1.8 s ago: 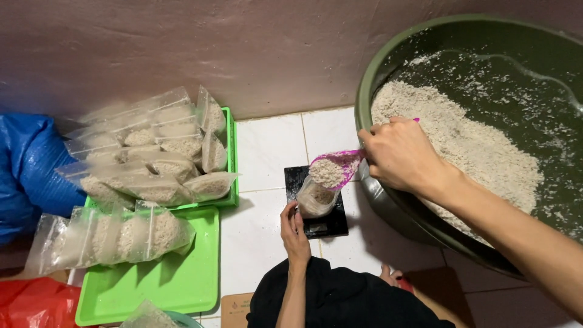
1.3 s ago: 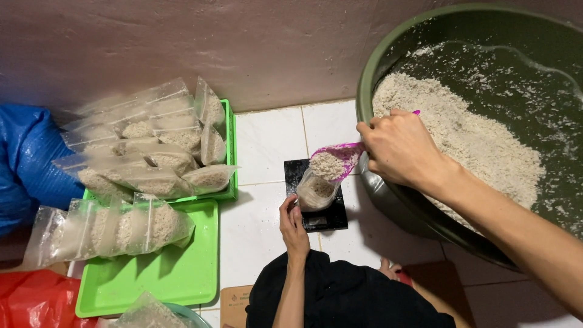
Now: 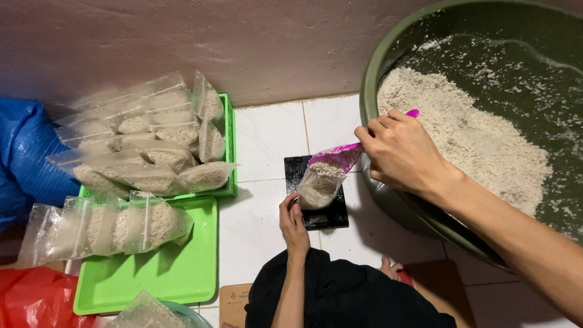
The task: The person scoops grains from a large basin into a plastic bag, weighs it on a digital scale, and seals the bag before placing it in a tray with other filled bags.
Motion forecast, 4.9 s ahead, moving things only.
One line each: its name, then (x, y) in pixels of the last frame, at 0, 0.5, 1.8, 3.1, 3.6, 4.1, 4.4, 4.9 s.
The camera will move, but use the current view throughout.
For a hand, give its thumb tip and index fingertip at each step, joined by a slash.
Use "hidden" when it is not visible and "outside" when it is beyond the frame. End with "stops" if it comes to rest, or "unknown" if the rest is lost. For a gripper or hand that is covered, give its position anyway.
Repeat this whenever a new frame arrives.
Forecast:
pink plastic scoop: (345, 156) (346, 155) (345, 156) (388, 129) (474, 134) (461, 154) (471, 145) (449, 125)
right hand: (377, 159)/(371, 144) (379, 160)/(370, 141) (383, 157)/(373, 138) (421, 116)/(444, 119) (530, 115)/(527, 123) (482, 150)/(505, 150) (512, 142)/(537, 142) (485, 119)/(511, 123)

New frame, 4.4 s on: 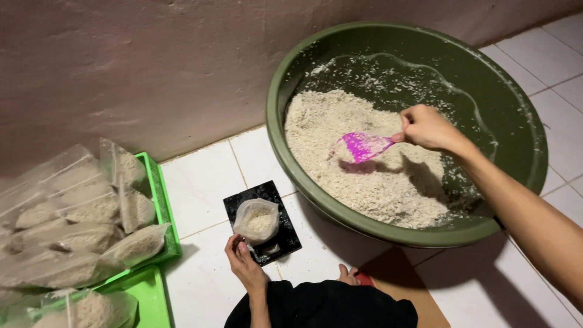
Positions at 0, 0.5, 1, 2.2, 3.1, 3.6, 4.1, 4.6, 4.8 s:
pink plastic scoop: (373, 146) (346, 136) (281, 179) (275, 189) stops
right hand: (402, 135)/(416, 132) (370, 125)/(387, 125) (289, 168)/(310, 161) (302, 191)/(287, 165) (303, 190)/(292, 173) (303, 184)/(293, 170) (303, 184)/(296, 175) stops

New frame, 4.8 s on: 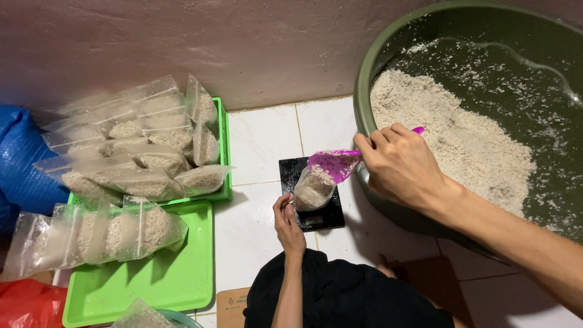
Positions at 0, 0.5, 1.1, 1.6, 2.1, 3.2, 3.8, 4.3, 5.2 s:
pink plastic scoop: (344, 161) (342, 160) (343, 161) (343, 160) (363, 151) (456, 156) stops
left hand: (287, 206)/(287, 196) (287, 206)/(288, 197) (288, 205)/(287, 196) (288, 205)/(288, 196) (288, 204)/(288, 195) (313, 204)/(302, 168) (306, 201)/(299, 198) (309, 207)/(302, 193) (303, 200)/(312, 184)
right hand: (376, 158)/(373, 150) (377, 155)/(372, 147) (379, 159)/(371, 148) (382, 160)/(369, 144) (397, 150)/(410, 150) (333, 201)/(328, 158) (341, 187)/(335, 188) (334, 187)/(335, 194) (332, 189)/(328, 191)

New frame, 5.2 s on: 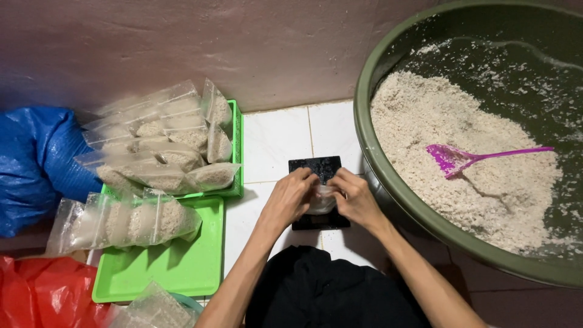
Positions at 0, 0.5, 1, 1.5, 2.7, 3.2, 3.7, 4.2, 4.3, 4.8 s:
clear zip bag of grains: (321, 199) (325, 199) (325, 199) (315, 201) (315, 202) (317, 200) (312, 202) (256, 205) (224, 212) (185, 227)
left hand: (305, 199)/(314, 184) (311, 208)/(319, 184) (311, 210)/(321, 184) (285, 202)/(297, 188) (315, 196)/(310, 195) (319, 196)/(315, 196) (325, 226)/(306, 180) (279, 211)/(261, 209) (251, 220)/(230, 226) (205, 226)/(182, 239)
right hand: (335, 190)/(330, 191) (337, 188)/(333, 192) (331, 191)/(331, 196) (327, 195)/(333, 194) (327, 191)/(330, 198) (323, 189)/(326, 197) (336, 191)/(340, 178) (352, 191)/(350, 187) (348, 190)/(346, 187) (340, 192)/(338, 190)

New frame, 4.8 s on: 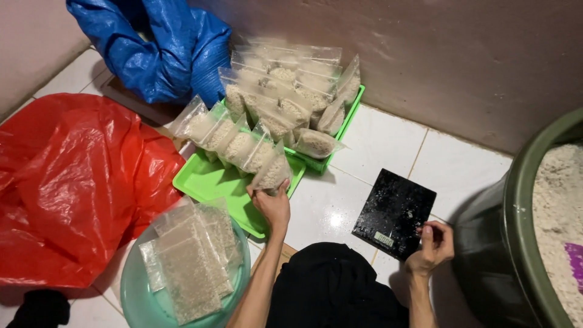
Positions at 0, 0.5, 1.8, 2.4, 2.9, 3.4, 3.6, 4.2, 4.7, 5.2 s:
clear zip bag of grains: (272, 171) (279, 165) (292, 169) (292, 169) (292, 169) hidden hidden hidden hidden hidden
black digital scale: (394, 214) (394, 214) (388, 204) (429, 197) (582, 243) outside outside outside outside outside
left hand: (287, 180)/(263, 179) (293, 175)/(265, 171) (370, 219)/(358, 202) (413, 257)/(359, 188) (559, 305)/(490, 199) outside/(511, 224) outside/(522, 225) outside/(538, 239) outside/(541, 257) outside/(530, 253)
right hand: (431, 227)/(428, 223) (426, 226)/(423, 223) (419, 246)/(414, 224) (485, 268)/(491, 234) outside/(581, 324) outside outside outside outside outside

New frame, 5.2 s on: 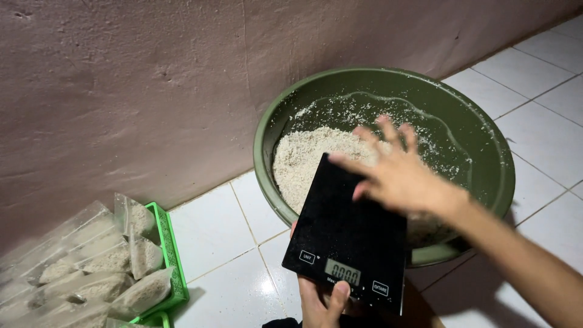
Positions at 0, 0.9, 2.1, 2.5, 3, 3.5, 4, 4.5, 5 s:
black digital scale: (351, 232) (334, 223) (296, 217) (288, 208) (382, 143) (423, 129) (410, 138) (375, 162) (381, 154)
left hand: (343, 281)/(297, 234) (330, 278)/(293, 246) (324, 250)/(310, 245) (325, 241)/(326, 246) (374, 201)/(319, 150) (324, 173)/(328, 176) (342, 156)/(337, 151) (339, 75)/(324, 64) (324, 153)/(332, 147)
right hand: (355, 191)/(327, 154) (398, 159)/(366, 145) (364, 265)/(335, 245) (404, 204)/(397, 179) (416, 150)/(432, 140) (449, 142)/(476, 126) (431, 147)/(451, 129) (409, 168)/(419, 159) (406, 145)/(418, 126)

